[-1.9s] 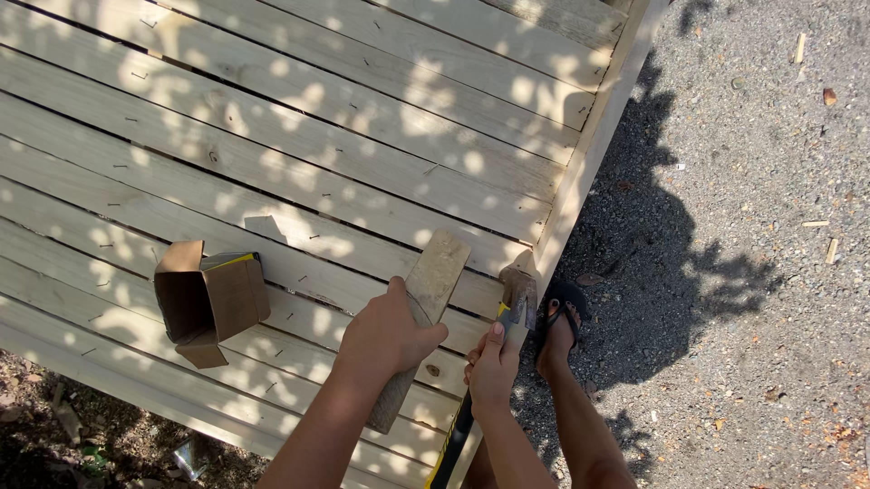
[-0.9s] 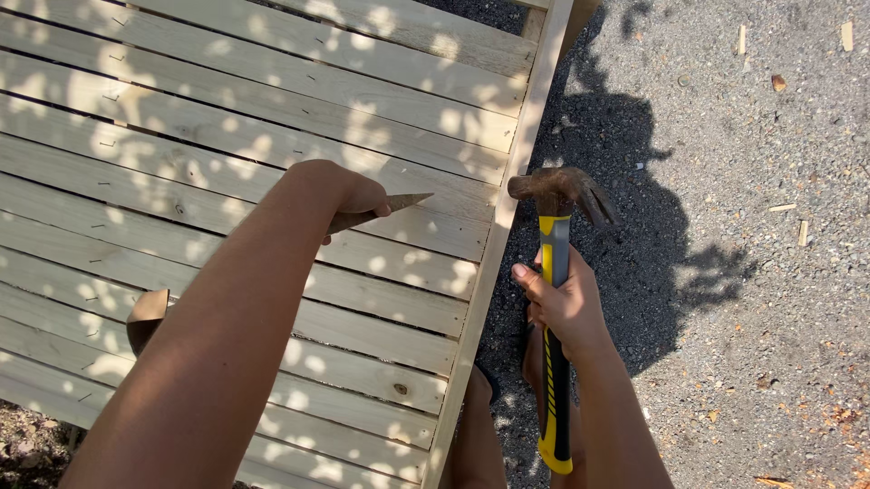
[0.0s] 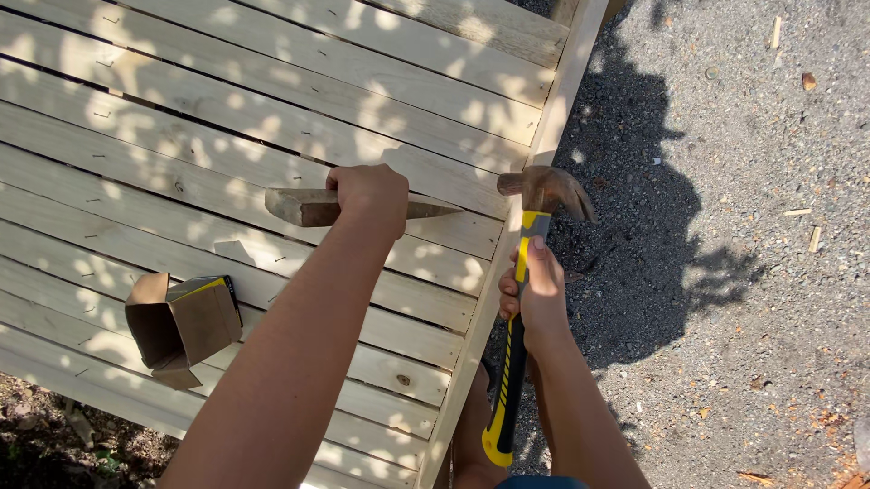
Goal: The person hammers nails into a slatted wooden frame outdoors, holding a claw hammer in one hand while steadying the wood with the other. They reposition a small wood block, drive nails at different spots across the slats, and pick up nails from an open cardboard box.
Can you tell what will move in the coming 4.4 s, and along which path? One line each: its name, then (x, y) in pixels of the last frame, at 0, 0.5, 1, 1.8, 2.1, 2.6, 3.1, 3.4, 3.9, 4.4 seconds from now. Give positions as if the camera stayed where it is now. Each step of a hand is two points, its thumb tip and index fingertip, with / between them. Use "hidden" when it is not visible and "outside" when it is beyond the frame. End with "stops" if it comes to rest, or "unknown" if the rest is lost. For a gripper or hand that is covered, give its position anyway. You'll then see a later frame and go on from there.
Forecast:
claw hammer with yellow and black handle: (523, 283) (483, 342) (466, 336) (473, 339) (462, 371) (481, 316) (490, 298) (512, 303) (503, 292) (596, 195)
wedge-shaped wood block: (356, 208) (354, 230) (357, 243) (349, 272) (353, 290) (366, 288) (369, 291) (363, 290) (378, 289) (425, 293)
left hand: (378, 228)/(379, 208) (370, 248)/(384, 210) (382, 250)/(388, 208) (372, 271)/(375, 238) (371, 289)/(379, 241) (396, 286)/(386, 250) (402, 300)/(389, 255) (399, 306)/(385, 251) (413, 288)/(394, 247) (459, 282)/(431, 258)
right hand: (537, 241)/(514, 261) (492, 306)/(473, 327) (479, 291)/(465, 313) (480, 297)/(466, 320) (463, 344)/(455, 356) (482, 290)/(471, 301) (495, 278)/(485, 295) (511, 284)/(499, 299) (518, 269)/(499, 292) (567, 183)/(581, 201)

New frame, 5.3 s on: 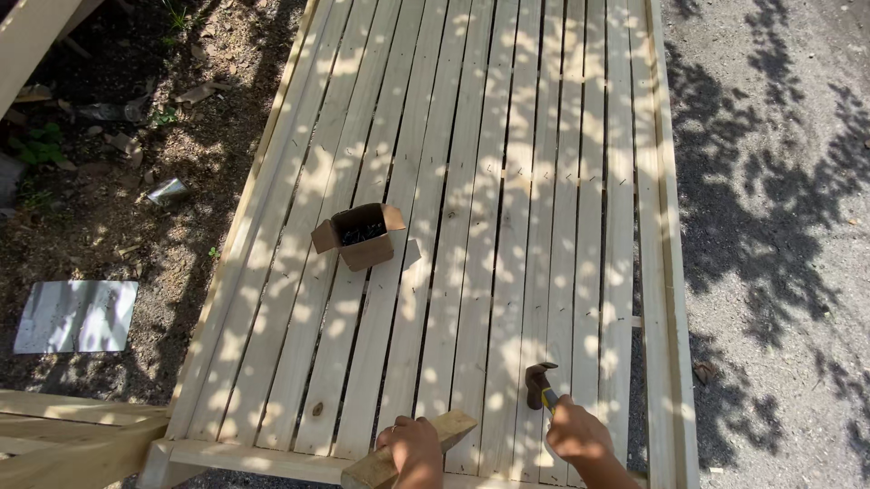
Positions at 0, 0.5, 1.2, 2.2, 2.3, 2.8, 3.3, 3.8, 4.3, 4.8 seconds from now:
claw hammer with yellow and black handle: (555, 407) (557, 378) (562, 349) (535, 317) (533, 320) (519, 319) (510, 319) (479, 350) (467, 344) (465, 342)
wedge-shaped wood block: (411, 451) (459, 479) (488, 387) stops
left hand: (419, 451)/(409, 433) (477, 485)/(451, 453) (498, 442)/(470, 467) (481, 425)/(480, 432) (480, 424)/(481, 431) (509, 461)/(516, 472) (510, 462)/(516, 452) (523, 447)/(514, 453) (517, 447)/(504, 476) (513, 450)/(502, 484)
right hand: (557, 418)/(565, 413) (566, 393)/(569, 384) (556, 360)/(565, 342) (543, 327)/(544, 309) (542, 327)/(542, 310) (531, 323)/(523, 308) (514, 338)/(515, 325) (469, 374)/(469, 359) (463, 366)/(462, 353) (464, 361)/(459, 349)

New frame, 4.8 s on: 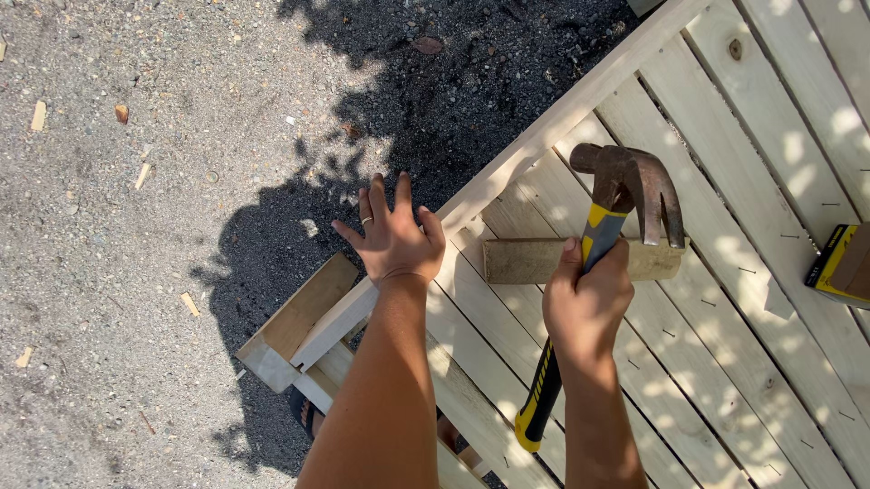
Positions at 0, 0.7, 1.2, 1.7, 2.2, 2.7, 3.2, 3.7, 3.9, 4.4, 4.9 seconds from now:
claw hammer with yellow and black handle: (587, 265) (572, 271) (580, 259) (584, 322) (588, 265) (595, 259) (571, 259) (560, 260) (582, 283) (593, 383) (575, 379)
left hand: (421, 216)/(399, 178) (427, 218)/(409, 187) (431, 217)/(412, 189) (424, 213)/(408, 192) (415, 212)/(400, 195) (424, 216)/(411, 207) (430, 220)/(418, 210) (431, 217)/(418, 207) (431, 224)/(421, 215) (406, 206)/(389, 190) (499, 284)/(496, 226)
right hand: (568, 245)/(582, 251) (559, 239)/(569, 250) (565, 234)/(575, 243) (574, 299)/(574, 317) (568, 242)/(579, 247) (567, 231)/(576, 243) (559, 227)/(573, 237) (549, 224)/(565, 235) (570, 243)/(574, 263) (598, 350)/(597, 367) (577, 347)/(585, 363)

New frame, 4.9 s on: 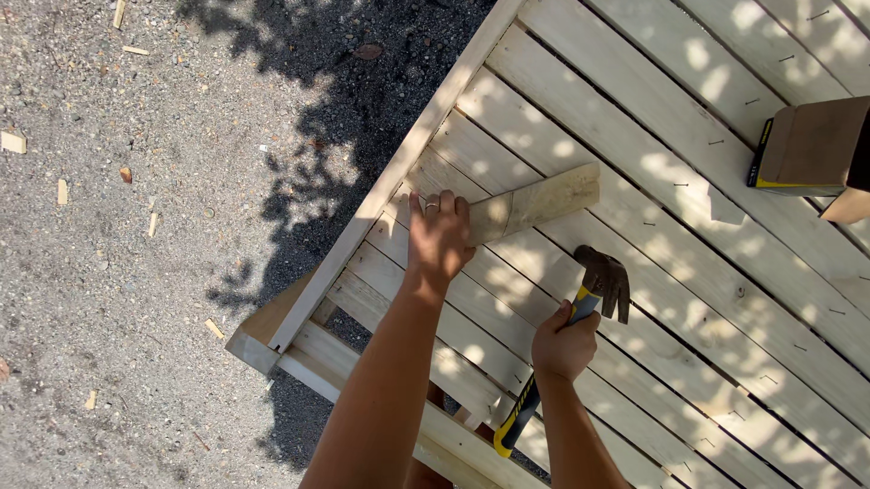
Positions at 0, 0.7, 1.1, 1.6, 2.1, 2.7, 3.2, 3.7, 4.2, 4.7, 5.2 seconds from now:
claw hammer with yellow and black handle: (568, 330) (625, 333) (754, 380) (846, 379) (718, 286) (769, 284) (645, 267) (651, 325) (517, 344) (492, 331) (497, 336)
wedge-shaped wood block: (506, 212) (525, 245) (561, 233) (568, 199) (550, 178) (528, 164) (504, 165) (500, 163) stops
left hand: (476, 253)/(460, 199) (502, 249)/(535, 251) (543, 235)/(578, 213) (558, 211)/(579, 185) (545, 184)/(576, 148) (528, 156)/(561, 127) (518, 155)/(554, 125) (508, 161)/(540, 139) (399, 217)/(387, 203) (346, 238)/(320, 208) (339, 248)/(325, 205)
right hand: (564, 298)/(577, 313) (613, 302)/(615, 322) (754, 363)/(726, 366) (834, 324)/(800, 343) (698, 261)/(692, 283) (739, 237)/(731, 268) (615, 237)/(638, 249) (639, 293)/(634, 317) (507, 317)/(515, 327) (480, 327)/(485, 318) (481, 327)/(488, 335)

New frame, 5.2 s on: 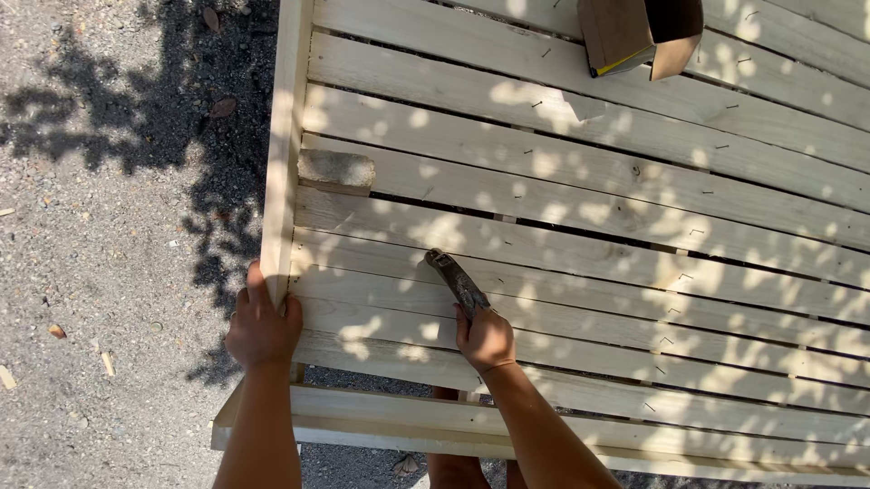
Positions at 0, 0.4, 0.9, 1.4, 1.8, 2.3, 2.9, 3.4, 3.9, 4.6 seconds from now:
claw hammer with yellow and black handle: (470, 304) (504, 309) (508, 303) (506, 299) (505, 303) (508, 303) (441, 280) (406, 246) (427, 259) (429, 236)
wedge-shaped wood block: (334, 173) (334, 173) (334, 173) (401, 179) (366, 165) (364, 158) stops
left hand: (290, 299)/(256, 267) (316, 287)/(290, 278) (407, 210)/(323, 181) (445, 166)/(402, 143) (425, 155)/(367, 134) (426, 198)/(343, 167) (276, 260)/(275, 252) (307, 267)/(306, 258) (308, 268)/(311, 261) (312, 266)/(314, 263)
right hand: (452, 304)/(463, 306) (480, 294)/(493, 292) (486, 290)/(498, 305) (475, 306)/(501, 310) (483, 289)/(495, 304) (485, 289)/(495, 298) (415, 277)/(428, 264) (379, 224)/(398, 228) (399, 243)/(415, 250) (410, 238)/(425, 228)

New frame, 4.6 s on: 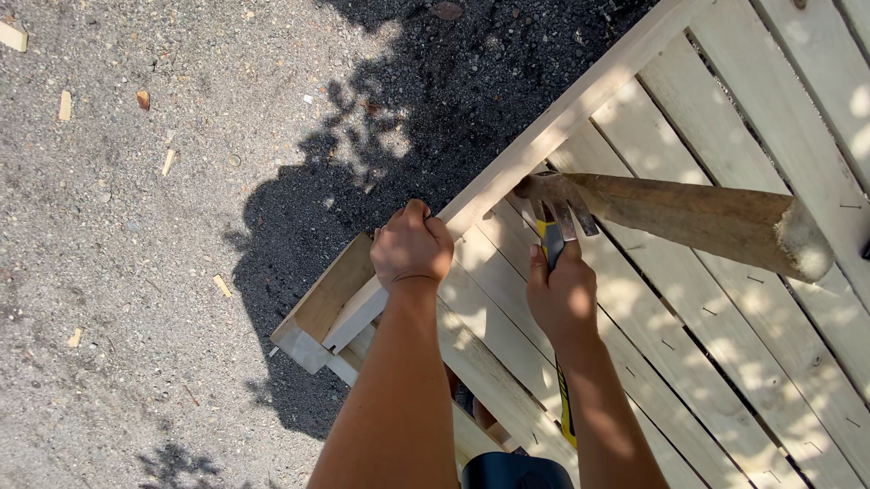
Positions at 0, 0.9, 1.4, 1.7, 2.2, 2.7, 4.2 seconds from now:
claw hammer with yellow and black handle: (555, 272) (574, 280) (554, 270) (581, 288) (571, 285) (559, 346) (557, 349)
right hand: (536, 261)/(553, 260) (554, 256)/(564, 263) (545, 242)/(560, 248) (566, 260)/(581, 259) (559, 262)/(567, 271) (540, 333)/(557, 322) (824, 209)/(832, 192)

